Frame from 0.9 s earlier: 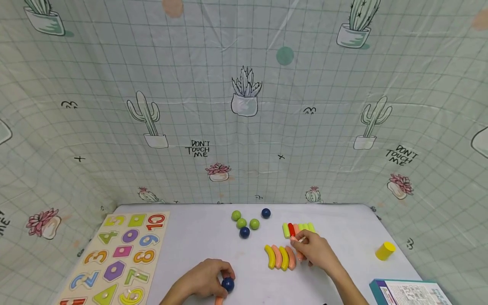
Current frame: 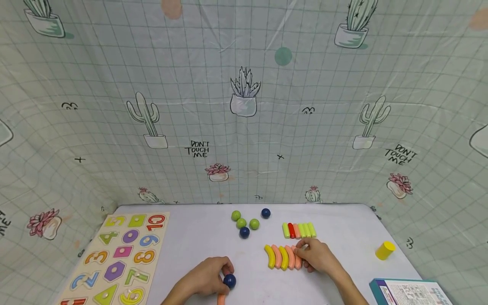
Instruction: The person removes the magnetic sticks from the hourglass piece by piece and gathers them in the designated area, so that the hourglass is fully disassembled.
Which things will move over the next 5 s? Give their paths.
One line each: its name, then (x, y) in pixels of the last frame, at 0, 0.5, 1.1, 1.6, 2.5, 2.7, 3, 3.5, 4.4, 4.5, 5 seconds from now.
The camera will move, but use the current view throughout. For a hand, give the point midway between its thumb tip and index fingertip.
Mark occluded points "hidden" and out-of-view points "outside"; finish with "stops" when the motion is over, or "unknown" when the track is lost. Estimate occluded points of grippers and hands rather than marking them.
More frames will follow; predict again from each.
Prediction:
dark blue magnetic ball: (230, 281) (232, 279) (244, 283) (245, 283) (245, 259) (244, 251) (244, 243) stops
pink curved magnetic stick: (221, 298) (223, 296) (230, 296) (229, 295) (227, 296) (229, 293) (229, 292) (228, 294) (229, 289) (229, 289) (235, 285)
left hand: (233, 280) (233, 278) (242, 282) (237, 288) (234, 290) (234, 290) (234, 290) (235, 289) (239, 280) stops
right hand: (296, 249) (284, 244) (247, 283) (246, 282) (246, 259) (245, 249) (247, 242) (247, 237) (244, 268) (242, 272) (243, 280)

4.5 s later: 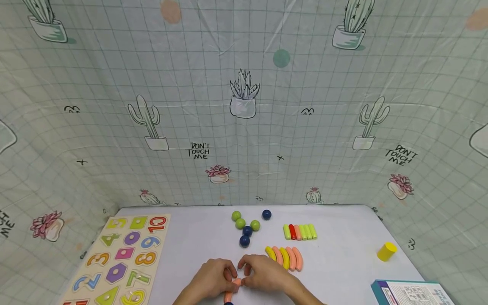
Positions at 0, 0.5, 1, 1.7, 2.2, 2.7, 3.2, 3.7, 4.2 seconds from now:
pink curved magnetic stick: (230, 291) (236, 286) (244, 284) (251, 291) (251, 290) (252, 290) (251, 289) (251, 289) (270, 268)
dark blue magnetic ball: (228, 303) (227, 301) (230, 290) (234, 282) (234, 282) (226, 247) (233, 234) stops
left hand: (239, 281) (237, 281) (236, 289) (240, 282) (240, 283) (232, 246) (237, 232) (237, 232) (230, 227)
right hand: (243, 274) (244, 282) (249, 283) (245, 284) (247, 284) (248, 285) (247, 286) (247, 286) (267, 264)

